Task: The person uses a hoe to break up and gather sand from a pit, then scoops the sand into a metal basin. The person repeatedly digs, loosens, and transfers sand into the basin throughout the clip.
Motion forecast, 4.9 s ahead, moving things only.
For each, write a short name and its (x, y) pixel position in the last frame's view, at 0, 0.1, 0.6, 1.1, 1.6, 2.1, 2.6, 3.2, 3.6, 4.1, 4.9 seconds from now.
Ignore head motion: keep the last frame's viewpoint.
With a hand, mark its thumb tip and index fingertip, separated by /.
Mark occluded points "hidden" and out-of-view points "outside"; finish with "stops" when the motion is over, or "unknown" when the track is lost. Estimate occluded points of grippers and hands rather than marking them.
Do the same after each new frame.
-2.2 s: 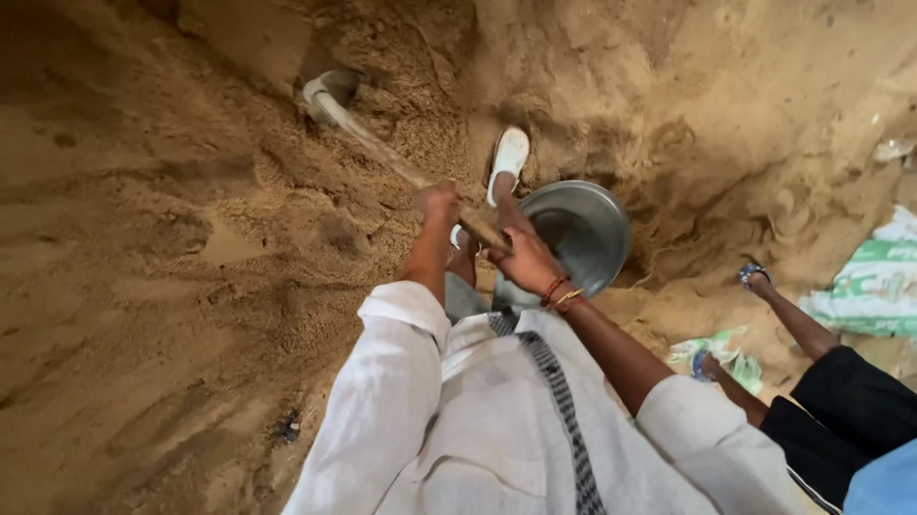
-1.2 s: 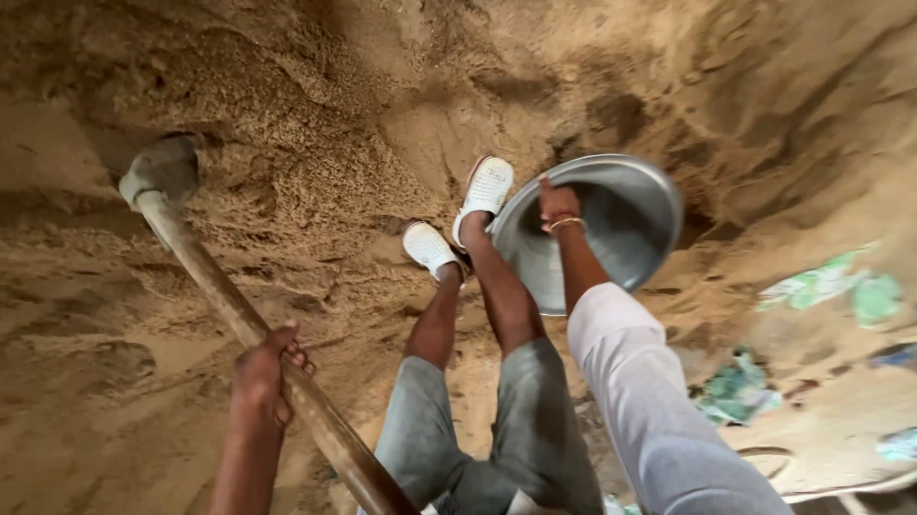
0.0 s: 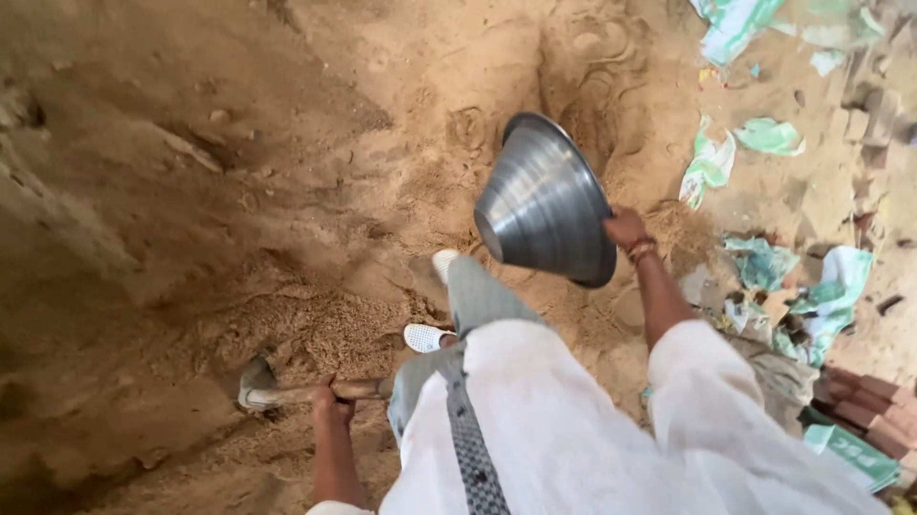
wooden-handled hoe: (301, 393) (306, 392) (308, 373) (354, 336) (345, 351) (393, 318) (464, 250) (459, 267) (493, 214) (670, 92) (455, 150)
metal basin: (547, 200) (557, 186) (639, 95) (632, 53) (606, 66) stops
left hand: (326, 379)/(335, 372) (328, 377)/(335, 367) (342, 373)/(349, 381) (403, 344)/(409, 343) (395, 333)/(401, 320) (453, 277)/(459, 277) (520, 227)/(531, 219) (499, 255)/(521, 244) (486, 196)/(489, 196) (632, 85)/(637, 87) (415, 144)/(407, 139)
right hand: (606, 220)/(604, 215) (611, 202)/(607, 198) (700, 53)/(701, 50) (610, 93)/(609, 97) (585, 148)/(570, 145) (596, 85)/(584, 78) (600, 111)/(585, 104) (529, 265)/(542, 262) (609, 189)/(591, 182) (905, 69)/(896, 61) (599, 125)/(587, 111)

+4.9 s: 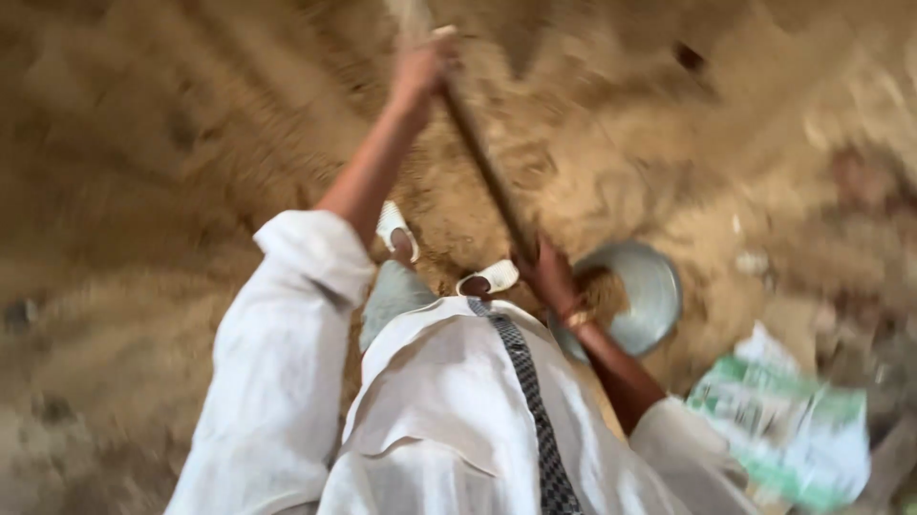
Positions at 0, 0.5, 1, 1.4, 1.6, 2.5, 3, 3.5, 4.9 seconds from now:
wooden-handled hoe: (447, 93) (355, 67) (398, 177) (404, 150) (472, 196) (529, 145) (450, 62) (458, 196) (569, 245)
left hand: (441, 44)/(448, 39) (418, 138)/(424, 147) (455, 256)/(454, 265) (455, 188)/(461, 199) (491, 202)/(495, 205) (518, 129)/(514, 131) (499, 149)/(495, 160) (492, 291)/(493, 296) (554, 216)/(560, 222)
right hand: (512, 253)/(526, 241) (430, 184)/(434, 180) (432, 274)/(442, 280) (448, 219)/(455, 227) (546, 317)/(553, 304) (604, 336)/(614, 326) (493, 180)/(499, 173) (472, 293)/(477, 304) (634, 434)/(644, 423)

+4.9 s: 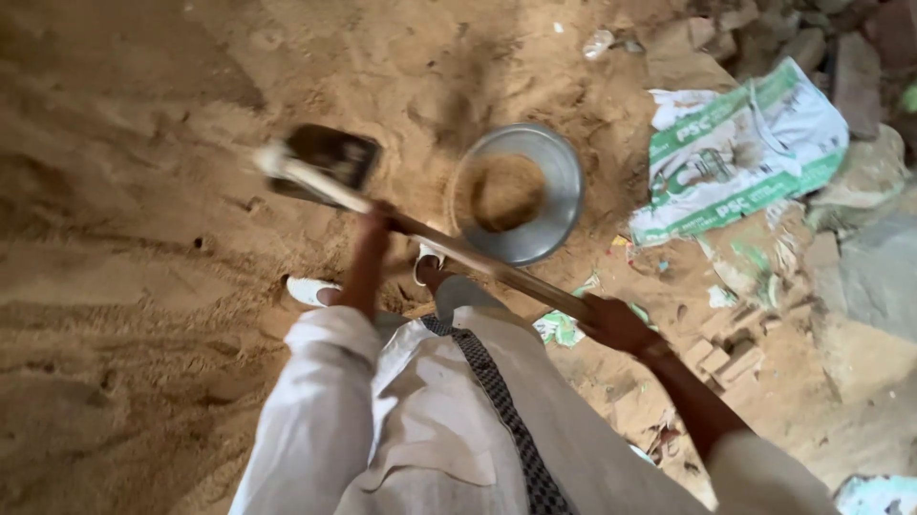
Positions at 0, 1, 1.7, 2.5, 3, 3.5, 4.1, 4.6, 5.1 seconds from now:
wooden-handled hoe: (404, 225) (317, 280) (341, 269) (396, 272) (302, 387) (242, 406) outside outside outside
left hand: (380, 205)/(392, 203) (411, 302)/(422, 310) (389, 244)/(400, 243) (350, 242)/(362, 235) (278, 375)/(283, 384) (247, 395)/(247, 399) outside outside outside
right hand: (577, 326)/(582, 306) (391, 337)/(398, 335) (423, 324)/(428, 304) (600, 332)/(600, 311) (405, 314)/(382, 296) (265, 340)/(249, 319) (143, 168)/(149, 132) outside outside

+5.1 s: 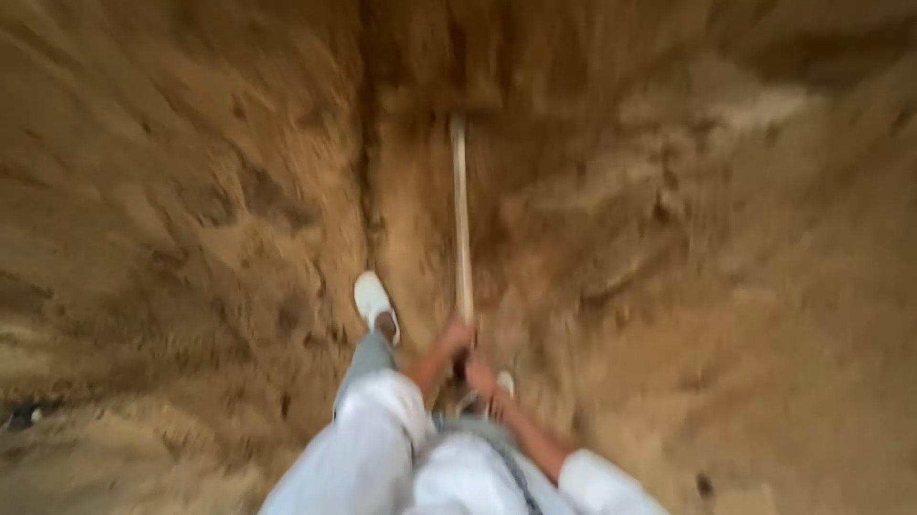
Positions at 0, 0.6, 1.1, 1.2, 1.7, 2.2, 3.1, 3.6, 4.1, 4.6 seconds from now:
wooden-handled hoe: (463, 236) (449, 290) (454, 279) (452, 280) (417, 292) (412, 290) (421, 305) (428, 234) (383, 171) (378, 293)
left hand: (477, 318)/(469, 313) (462, 347)/(458, 348) (465, 353)/(457, 357) (465, 354)/(458, 356) (395, 375)/(392, 369) (372, 389)/(370, 369) (362, 445)/(356, 428) (386, 408)/(377, 398) (404, 296)/(402, 285) (401, 411)/(398, 407)
right hand: (457, 356)/(455, 356) (449, 384)/(451, 398) (596, 384)/(598, 391) (604, 377)/(604, 384) (532, 409)/(532, 409) (488, 396)/(489, 394) (433, 275)/(426, 289) (406, 223)/(401, 240) (378, 252)/(380, 255) (380, 370)/(386, 379)

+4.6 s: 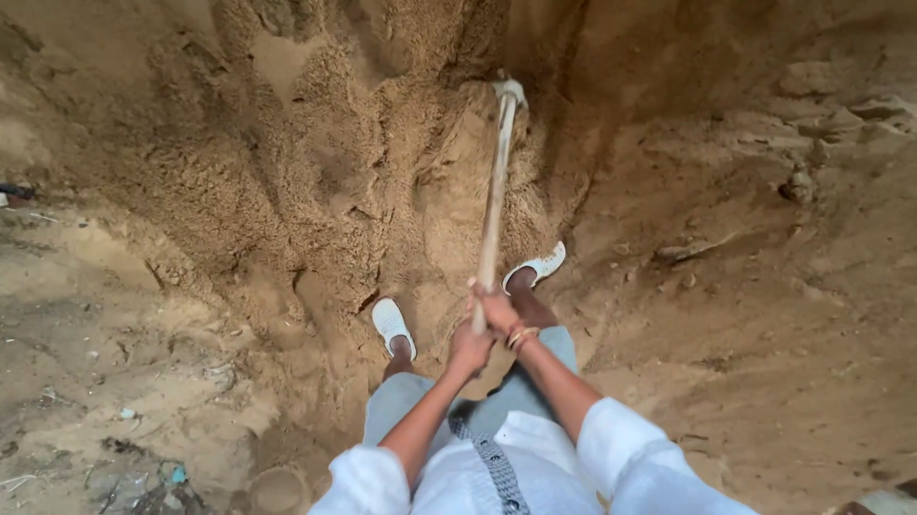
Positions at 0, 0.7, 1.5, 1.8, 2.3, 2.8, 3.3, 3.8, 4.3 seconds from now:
wooden-handled hoe: (496, 197) (466, 239) outside (606, 89) (507, 206) (461, 263) (502, 231) outside (492, 89)
left hand: (491, 332)/(483, 327) (406, 397)/(393, 386) (630, 142)/(611, 130) (561, 217)/(552, 216) (479, 324)/(465, 322) (387, 398)/(381, 387) (401, 391)/(386, 372) (586, 100)/(567, 94) (502, 201)/(498, 210)
right hand: (471, 282)/(472, 293) (442, 267)/(442, 275) (673, 34)/(679, 36) (552, 189)/(550, 196) (462, 280)/(460, 291) (431, 286)/(426, 290) (460, 261)/(458, 268) (634, 49)/(659, 12) (630, 296)/(620, 292)

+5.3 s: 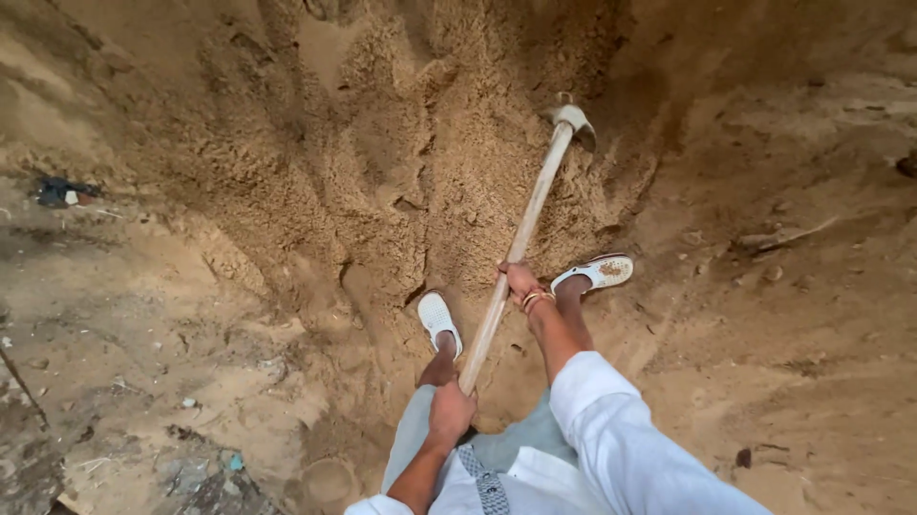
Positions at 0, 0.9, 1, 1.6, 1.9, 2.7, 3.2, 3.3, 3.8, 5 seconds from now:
wooden-handled hoe: (524, 236) outside outside (637, 165) (604, 214) (663, 243) (703, 260) (704, 263) (652, 244) outside
left hand: (475, 388)/(460, 378) (787, 172)/(759, 150) (773, 158)/(755, 143) (595, 277)/(580, 268) (560, 331)/(549, 341) (568, 312)/(548, 326) (657, 320)/(619, 330) (649, 315)/(610, 322) (643, 260)/(629, 266) (801, 62)/(773, 57)
right hand: (497, 259)/(496, 264) (882, 60)/(878, 66) (824, 84)/(816, 91) (578, 234)/(575, 246) (540, 293)/(545, 293) (638, 353)/(656, 329) (689, 399)/(707, 375) (689, 402)/(710, 378) (666, 401)/(685, 381) (730, 104)/(729, 105)

